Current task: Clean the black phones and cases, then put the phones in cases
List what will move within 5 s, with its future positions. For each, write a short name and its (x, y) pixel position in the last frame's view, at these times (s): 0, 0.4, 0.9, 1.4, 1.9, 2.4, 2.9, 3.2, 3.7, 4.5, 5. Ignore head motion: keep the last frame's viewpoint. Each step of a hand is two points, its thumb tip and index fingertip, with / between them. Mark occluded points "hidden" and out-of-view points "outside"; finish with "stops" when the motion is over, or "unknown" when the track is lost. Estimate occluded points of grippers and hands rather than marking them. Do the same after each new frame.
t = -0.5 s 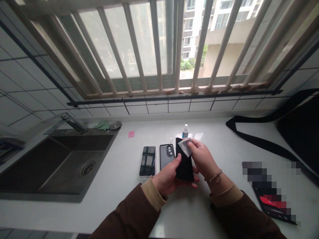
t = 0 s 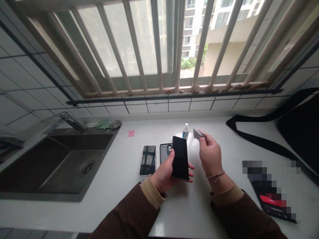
black phone with gray back: (180, 158) (180, 161) (174, 157) (174, 156) (178, 157) (170, 150) (166, 148) (161, 147) (166, 150) (158, 151) (174, 158)
gray cleaning cloth: (197, 135) (178, 140) (172, 147) (173, 145) (180, 140) (175, 144) (171, 148) (166, 156) (182, 147) (160, 168) (188, 145)
left hand: (172, 148)/(192, 161) (173, 149)/(190, 163) (166, 145)/(180, 144) (168, 146)/(179, 148) (175, 149)/(182, 151) (163, 144)/(175, 143) (161, 142)/(171, 141) (155, 142)/(169, 143) (158, 142)/(170, 141) (151, 143)/(163, 143) (173, 152)/(175, 149)
right hand: (199, 137)/(195, 132) (183, 147)/(176, 138) (177, 154)/(167, 148) (177, 155)/(167, 146) (185, 148)/(177, 138) (181, 150)/(173, 141) (179, 154)/(169, 147) (174, 161)/(163, 158) (187, 143)/(183, 140) (170, 167)/(161, 168) (191, 142)/(187, 136)

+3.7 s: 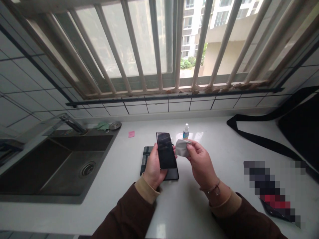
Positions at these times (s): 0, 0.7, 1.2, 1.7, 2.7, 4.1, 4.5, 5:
black phone with gray back: (166, 151) (158, 151) (174, 159) (165, 156) (146, 151) (177, 172) (174, 167) (168, 160)
gray cleaning cloth: (182, 148) (160, 169) (188, 146) (172, 158) (168, 176) (178, 147) (181, 144) (174, 150)
left hand: (158, 143)/(170, 142) (150, 144)/(163, 144) (173, 153)/(175, 150) unknown
right hand: (187, 143)/(183, 140) (170, 168)/(161, 169) (191, 143)/(187, 136) (173, 156)/(167, 150) (167, 167)/(164, 169) (181, 151)/(175, 145) (182, 146)/(178, 143) (175, 152)/(169, 146)

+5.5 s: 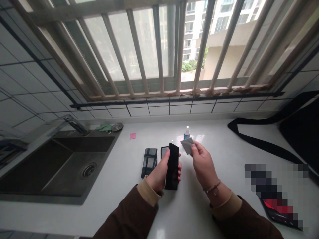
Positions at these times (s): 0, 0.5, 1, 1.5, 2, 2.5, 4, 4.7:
black phone with gray back: (172, 167) (173, 172) (166, 151) (156, 151) (152, 153) (153, 153) (160, 158) (173, 178)
gray cleaning cloth: (187, 146) (178, 146) (164, 161) (159, 164) (160, 163) (177, 153) (164, 164) (172, 145)
left hand: (169, 148)/(182, 155) (177, 151)/(184, 161) (165, 145)/(171, 151) (153, 143)/(160, 149) (146, 143)/(155, 145) (147, 141)/(154, 144) (147, 146)/(163, 147) (164, 147)/(179, 144)
right hand: (191, 144)/(187, 140) (184, 153)/(175, 146) (175, 167)/(163, 166) (172, 172)/(160, 173) (171, 171)/(162, 173) (182, 153)/(175, 148) (168, 174)/(158, 165) (168, 169)/(168, 147)

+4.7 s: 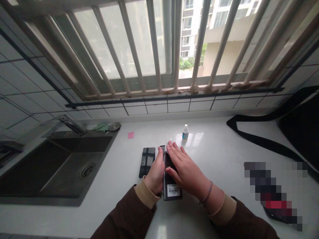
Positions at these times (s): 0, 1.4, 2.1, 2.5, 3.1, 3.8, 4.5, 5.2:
black phone with gray back: (171, 178) (148, 156) (145, 156) (142, 155) (164, 163) (158, 153) (152, 149) (172, 163)
gray cleaning cloth: (169, 144) (157, 165) (167, 161) (161, 174) (164, 159) (170, 155) (171, 164) (179, 158)
left hand: (162, 146)/(177, 143) (130, 149)/(147, 144) (123, 151)/(134, 141) (122, 150)/(130, 141) (155, 142)/(156, 140) (144, 140)/(145, 143) (144, 144)/(146, 142) (167, 149)/(168, 144)
right hand: (166, 169)/(166, 146) (163, 182)/(154, 170) (163, 166)/(160, 159) (162, 176)/(160, 177) (171, 165)/(162, 156) (173, 159)/(168, 153) (172, 158)/(168, 155) (178, 149)/(174, 151)

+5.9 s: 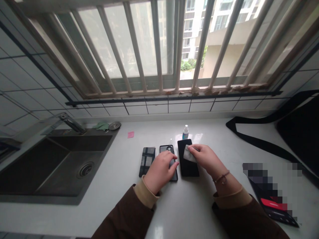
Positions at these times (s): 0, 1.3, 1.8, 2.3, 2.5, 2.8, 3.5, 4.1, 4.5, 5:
black phone with gray back: (188, 161) (188, 161) (188, 161) (188, 161) (188, 161) (188, 161) (182, 156) (183, 154) (184, 149) (177, 155)
black-rimmed phone case: (168, 157) (168, 157) (168, 157) (168, 157) (168, 157) (168, 157) (168, 163) (168, 156) (170, 156) (169, 152)
gray cleaning cloth: (189, 153) (184, 157) (183, 157) (195, 143) (194, 143) (194, 146) stops
left hand: (178, 163)/(180, 162) (185, 182)/(184, 168) (185, 182)/(184, 169) (186, 183)/(184, 167) (186, 183)/(184, 167) (185, 183)/(184, 167) (163, 157)/(159, 154) (160, 151)/(159, 153) (165, 152)/(163, 146) (176, 154)/(174, 153)
right hand: (187, 147)/(185, 151) (184, 153)/(182, 155) (184, 154)/(183, 155) (198, 138)/(197, 137) (198, 139)/(195, 139) (199, 142)/(201, 138) (179, 162)/(183, 151) (183, 159)/(185, 151) (183, 156)/(185, 146) (175, 161)/(176, 153)

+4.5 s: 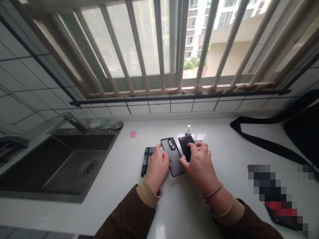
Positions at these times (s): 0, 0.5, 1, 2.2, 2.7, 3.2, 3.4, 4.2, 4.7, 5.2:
black phone with gray back: (187, 149) (180, 155) (176, 157) (165, 151) (169, 151) (169, 155) (176, 164) (183, 173) (184, 176) (184, 176)
black-rimmed phone case: (172, 157) (172, 152) (174, 159) (165, 151) (169, 151) (169, 155) (176, 163) (183, 173) (184, 176) (184, 176)
glossy black phone: (147, 160) (147, 160) (147, 160) (147, 160) (147, 160) (147, 160) (147, 160) (147, 160) (151, 155) (160, 157)
left hand: (167, 152)/(165, 146) (178, 154)/(177, 153) (173, 150)/(174, 150) (154, 144)/(157, 141) (157, 145)/(164, 142) (160, 146)/(163, 144) (171, 150)/(174, 155) (170, 152)/(169, 153) (158, 157)/(152, 145) (165, 156)/(159, 152)
right hand: (186, 156)/(188, 146) (178, 162)/(178, 153) (176, 157)/(174, 152) (170, 160)/(178, 176) (165, 174)/(171, 177) (178, 152)/(176, 165) (190, 142)/(181, 152) (185, 146)/(184, 159) (186, 151)/(185, 152) (183, 155)/(186, 153)

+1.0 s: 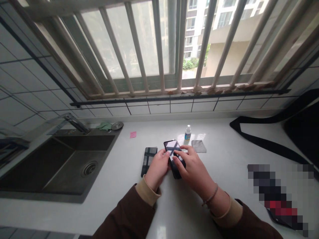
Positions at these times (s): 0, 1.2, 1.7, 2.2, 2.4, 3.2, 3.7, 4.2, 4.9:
black phone with gray back: (175, 157) (164, 151) (168, 151) (168, 155) (175, 163) (181, 172) (182, 176) stops
black-rimmed phone case: (173, 159) (164, 151) (168, 151) (168, 155) (175, 163) (181, 172) (182, 176) stops
glossy black phone: (149, 160) (149, 160) (149, 160) (149, 160) (149, 160) (149, 160) (150, 155) (159, 157) (172, 156)
left hand: (173, 150)/(173, 151) (153, 145)/(157, 141) (157, 145)/(164, 143) (159, 146)/(162, 144) (171, 150)/(174, 155) (169, 152)/(168, 153) (158, 157)/(151, 145) (165, 156)/(158, 152) (179, 160)/(172, 144)
right hand: (176, 157)/(173, 152) (169, 160)/(178, 176) (164, 174)/(171, 177) (177, 152)/(176, 165) (189, 142)/(180, 152) (184, 146)/(184, 159) (185, 151)/(185, 152) (182, 155)/(186, 152) (178, 150)/(181, 162)

